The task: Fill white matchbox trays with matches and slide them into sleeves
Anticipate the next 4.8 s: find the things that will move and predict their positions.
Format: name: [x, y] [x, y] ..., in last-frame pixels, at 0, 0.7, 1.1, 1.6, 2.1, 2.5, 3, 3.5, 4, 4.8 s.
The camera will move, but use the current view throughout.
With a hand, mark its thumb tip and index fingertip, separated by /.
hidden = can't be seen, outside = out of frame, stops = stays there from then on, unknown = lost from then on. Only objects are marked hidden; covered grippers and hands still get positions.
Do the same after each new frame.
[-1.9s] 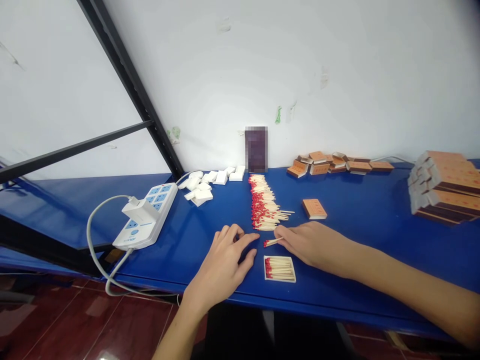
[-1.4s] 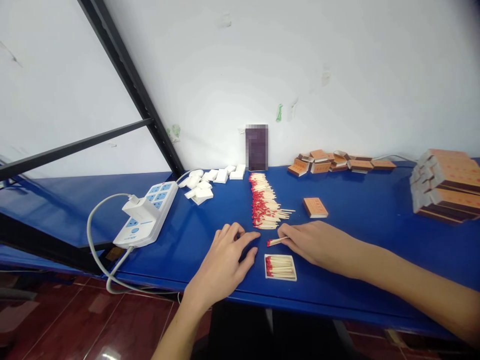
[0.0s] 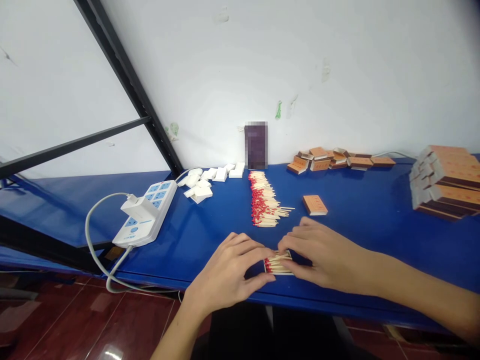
white matchbox tray with matches: [279, 263] [279, 265] [279, 264] [279, 263] [278, 260] [271, 249] [268, 246] [272, 250] [273, 255] [267, 274]
orange matchbox sleeve: [315, 205] [315, 205] [315, 205] [315, 205] [315, 205] [313, 205] [293, 244] [289, 248] [277, 254] [269, 273]
left hand: [274, 278]/[277, 260] [276, 280]/[269, 270] [275, 280]/[272, 264] [274, 278]/[272, 258] [275, 277]/[274, 261] [267, 262]/[267, 240] [266, 260]/[265, 239] [267, 263]/[263, 257] [275, 273]/[264, 244] [283, 317]/[252, 275]
right hand: [283, 258]/[289, 263] [285, 258]/[293, 266] [283, 258]/[283, 262] [283, 258]/[283, 265] [287, 235]/[289, 237] [313, 210]/[314, 205] [301, 253]/[291, 245] [300, 256]/[293, 247] [290, 263]/[291, 260] [287, 277]/[292, 284]

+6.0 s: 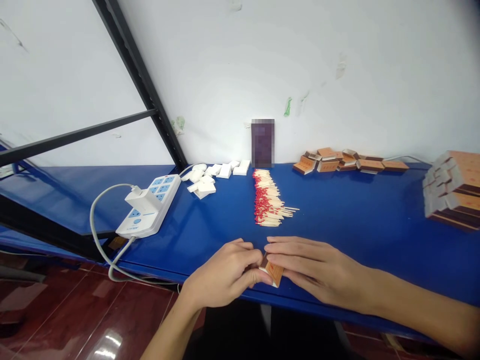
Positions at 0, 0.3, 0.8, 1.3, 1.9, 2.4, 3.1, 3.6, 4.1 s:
orange matchbox sleeve: [273, 269] [273, 271] [289, 244] outside hidden hidden hidden hidden hidden
empty white matchbox tray: hidden hidden hidden hidden hidden [203, 202] [261, 271] [264, 262] [263, 263]
orange matchbox sleeve: hidden hidden hidden hidden hidden [332, 163] [338, 204] [344, 201] [344, 201]
left hand: [277, 275]/[256, 284] [278, 277]/[260, 286] [272, 265]/[260, 270] [267, 252]/[266, 267] [228, 201]/[228, 194] [207, 207]/[211, 198] [258, 257]/[260, 265] [260, 259]/[264, 247] [261, 269]/[262, 246]
right hand: [288, 272]/[267, 263] [289, 272]/[268, 266] [309, 250]/[286, 237] outside [438, 207]/[423, 189] [327, 171]/[321, 162] [323, 202]/[318, 204] [285, 215]/[283, 212] [282, 212]/[281, 214]

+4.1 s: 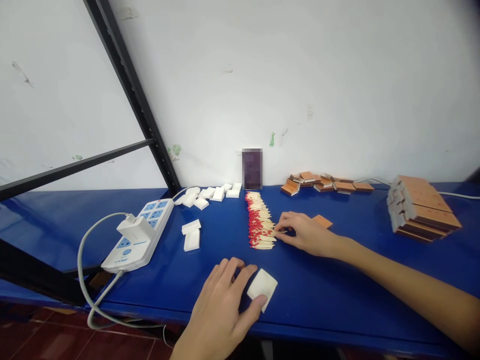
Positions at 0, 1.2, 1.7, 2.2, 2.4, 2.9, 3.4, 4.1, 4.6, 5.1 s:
left hand: [260, 296]/[259, 271] [270, 311]/[261, 274] [261, 301]/[265, 277] [263, 300]/[265, 277] [262, 299]/[264, 277] [263, 300]/[265, 277] [266, 304]/[268, 280] [268, 306]/[269, 276] [269, 309]/[271, 279] [269, 313]/[266, 278]
right hand: [275, 234]/[275, 236] [282, 251]/[280, 253] [282, 237]/[283, 241] [275, 240]/[277, 245] [278, 239]/[277, 243] [289, 229]/[292, 235] [283, 240]/[281, 246] [283, 249]/[285, 253] [284, 248]/[287, 253] [283, 250]/[278, 251]

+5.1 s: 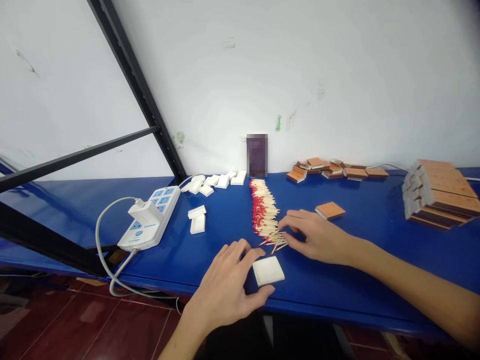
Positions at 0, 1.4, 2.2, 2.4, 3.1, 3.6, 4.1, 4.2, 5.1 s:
right hand: [285, 234]/[280, 234] [282, 230]/[284, 234] [287, 233]/[287, 237] [289, 238]/[290, 242] [280, 246]/[278, 248] [280, 244]/[278, 249] [281, 248]/[283, 252] [280, 249]/[278, 251] [279, 247]/[279, 253]

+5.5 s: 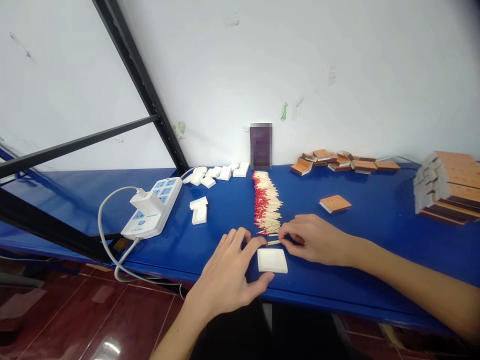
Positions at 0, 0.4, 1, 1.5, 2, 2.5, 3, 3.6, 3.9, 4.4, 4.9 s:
left hand: [269, 274]/[267, 247] [264, 279]/[264, 256] [269, 270]/[266, 245] [265, 262]/[265, 243] [265, 260]/[266, 238] [264, 259]/[266, 239] [264, 261]/[266, 242] [265, 262]/[266, 244] [266, 262]/[267, 244] [264, 256]/[264, 235] [265, 257]/[265, 237]
right hand: [284, 241]/[285, 246] [283, 244]/[286, 248] [284, 234]/[282, 238] [284, 236]/[285, 240] [285, 237]/[285, 241] [285, 237]/[284, 241] [285, 240]/[285, 245] [283, 238]/[282, 242] [285, 240]/[286, 245] [284, 234]/[278, 238] [284, 239]/[277, 244]

